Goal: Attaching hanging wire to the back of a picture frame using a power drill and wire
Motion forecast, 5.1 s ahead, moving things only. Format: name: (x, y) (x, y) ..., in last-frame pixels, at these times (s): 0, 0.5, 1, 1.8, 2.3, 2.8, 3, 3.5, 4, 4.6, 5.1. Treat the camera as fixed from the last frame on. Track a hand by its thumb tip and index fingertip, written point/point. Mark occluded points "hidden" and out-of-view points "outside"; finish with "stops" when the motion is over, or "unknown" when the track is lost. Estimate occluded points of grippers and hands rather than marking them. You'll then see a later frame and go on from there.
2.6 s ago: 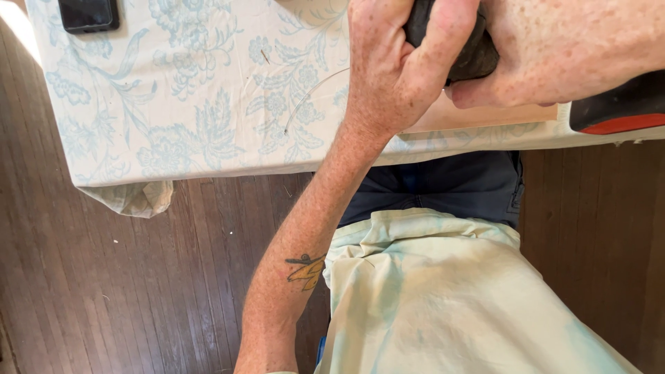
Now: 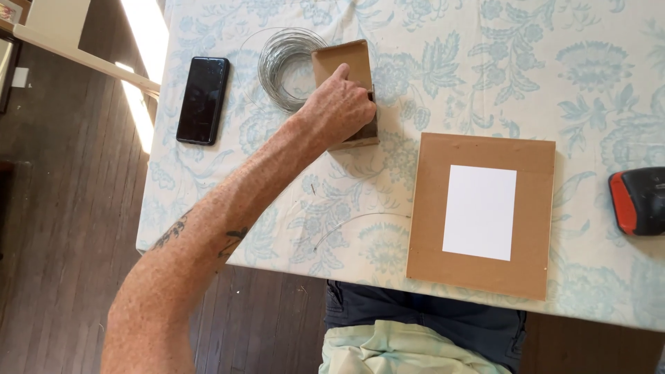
short piece of silver wire: (359, 216) (359, 216) (359, 216) (327, 235) (396, 246) (415, 253) (417, 258) (423, 267) (431, 289) (423, 277) (515, 265)
small brass screw: hidden hidden (297, 231) (286, 252) (388, 242) (400, 242) (408, 250) (413, 259) (421, 279) (414, 268) (414, 270)
left hand: (351, 114)/(346, 121) (347, 96)/(350, 104) (297, 241)/(303, 224) (283, 253)/(282, 245) (382, 243)/(380, 233) (394, 240)/(397, 231) (400, 250)/(406, 240) (407, 261)/(415, 257) (415, 281)/(423, 275) (411, 266)/(415, 265) (412, 267)/(422, 249)

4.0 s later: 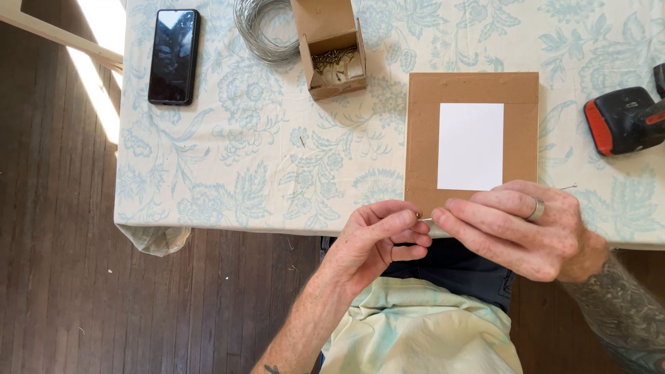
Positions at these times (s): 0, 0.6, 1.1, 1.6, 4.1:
orange and black cordless drill: (638, 119) (638, 119) (638, 119) (638, 119) (653, 134)
short piece of silver wire: (429, 219) (420, 211) (509, 185) (523, 176) (456, 147)
small brass screw: (418, 215) (409, 205) (409, 209) (413, 201) (413, 183)
left hand: (412, 218)/(418, 212) (407, 203)/(410, 203) (408, 206)/(416, 188) (410, 197)/(420, 197) (406, 190)/(402, 155)
right hand: (457, 219)/(443, 212) (432, 215)/(430, 203) (447, 210)/(432, 204) (450, 203)/(437, 195) outside/(656, 131)

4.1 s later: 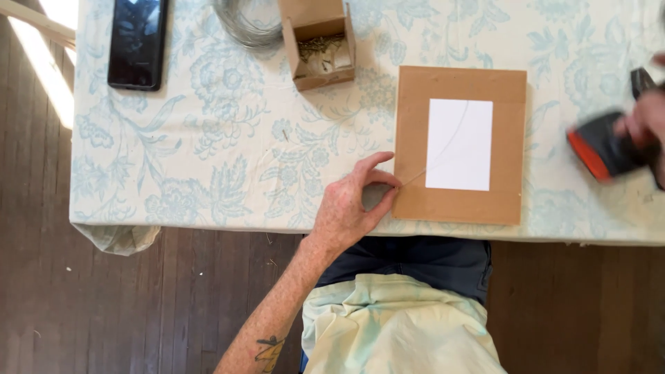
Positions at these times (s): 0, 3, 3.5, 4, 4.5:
orange and black cordless drill: (621, 140) hidden hidden (459, 166) (456, 168)
short piece of silver wire: (445, 151) (434, 131) (435, 128) (440, 126) (429, 128)
left hand: (392, 193)/(391, 157) (392, 193)/(377, 159) (392, 194)/(378, 159) (388, 195)/(374, 166) (379, 194)/(378, 189)

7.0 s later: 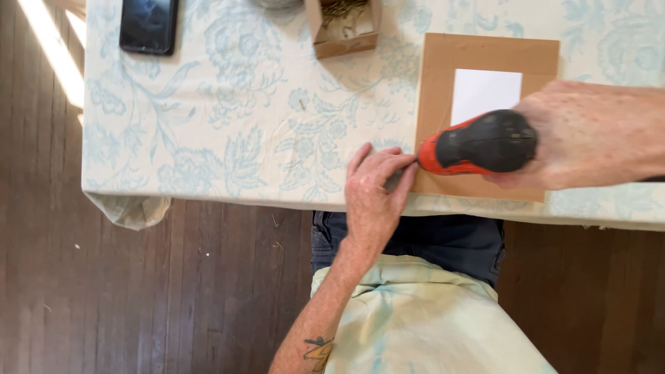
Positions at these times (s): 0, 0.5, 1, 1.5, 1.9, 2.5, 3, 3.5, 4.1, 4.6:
orange and black cordless drill: (486, 143) (582, 101) (644, 74) outside outside stops
short piece of silver wire: (454, 104) (450, 125) (450, 125) (450, 125) (450, 125) (461, 118) (453, 112) (455, 113) (460, 113) (463, 112)
small brass screw: hidden hidden hidden hidden hidden (495, 78) (478, 36) (491, 31) (493, 38) (503, 37)
left hand: (414, 167)/(414, 159) (308, 134)/(287, 156) (349, 15)/(342, 21) (340, 13)/(338, 26) outside (489, 86)/(494, 49) (476, 50)/(466, 44) (486, 57)/(472, 49) (492, 58)/(485, 50) (504, 56)/(499, 49)

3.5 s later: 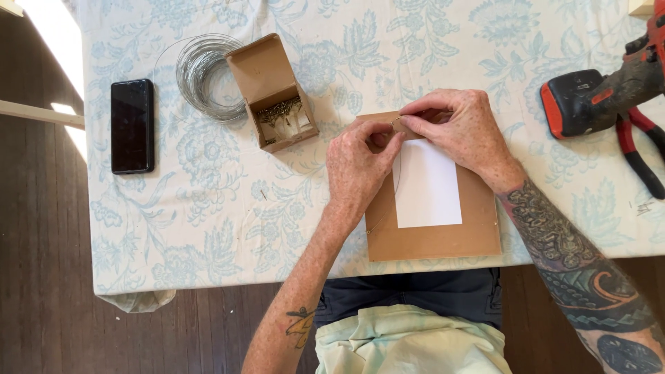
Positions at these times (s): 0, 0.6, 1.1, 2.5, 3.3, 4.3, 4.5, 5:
short piece of silver wire: (399, 179) (402, 178) (403, 179) (403, 181) (416, 193) (446, 224) (446, 225) (402, 231)
small brass screw: (400, 115) (402, 122) (408, 123) (413, 122) (438, 131) (495, 193) (495, 196) (503, 219)
left hand: (404, 135)/(393, 128) (409, 136)/(403, 129) (415, 136)/(411, 130) (416, 137)/(415, 133) (297, 185)/(305, 211) (485, 209)/(487, 204) (485, 210)/(486, 206) (497, 223)/(494, 220)
right hand: (405, 119)/(399, 109) (408, 119)/(403, 115) (412, 126)/(405, 118) (420, 105)/(414, 129) (445, 132)/(442, 133) (498, 200)/(501, 188) (503, 196)/(501, 191) (511, 226)/(509, 216)

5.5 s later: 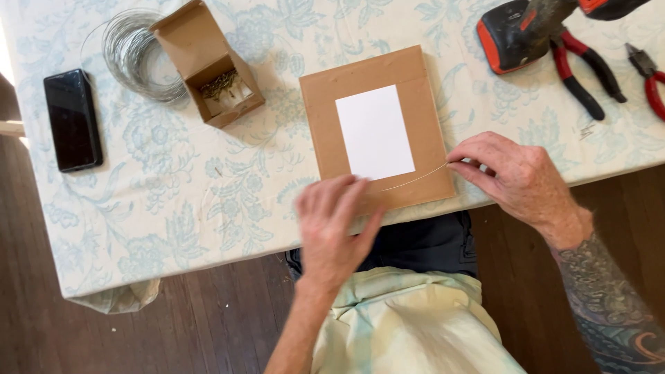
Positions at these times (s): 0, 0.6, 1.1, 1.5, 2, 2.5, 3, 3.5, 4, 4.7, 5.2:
orange and black cordless drill: (545, 19) (545, 19) (545, 19) (545, 19) (545, 19) (545, 19) (545, 19) (545, 19) (545, 19) (545, 19) (539, 52)
short piece of silver wire: (397, 187) (388, 188) (392, 190) (398, 184) (360, 192) stops
left hand: (384, 206)/(366, 181) (346, 215)/(331, 200) (373, 216)/(364, 196) (395, 204)/(388, 187) (447, 184)/(436, 160) (428, 170)/(441, 162) (454, 194)/(439, 169) (428, 175)/(436, 168) stops
right hand: (453, 167)/(452, 154) (447, 164)/(441, 156) (446, 163)/(442, 158) (443, 160)/(441, 157) (446, 160)/(444, 158) (448, 165)/(446, 161) (446, 163)/(447, 161) (447, 164)/(444, 162) (444, 165)/(447, 169) (501, 114)/(513, 83) (566, 49)/(586, 45)

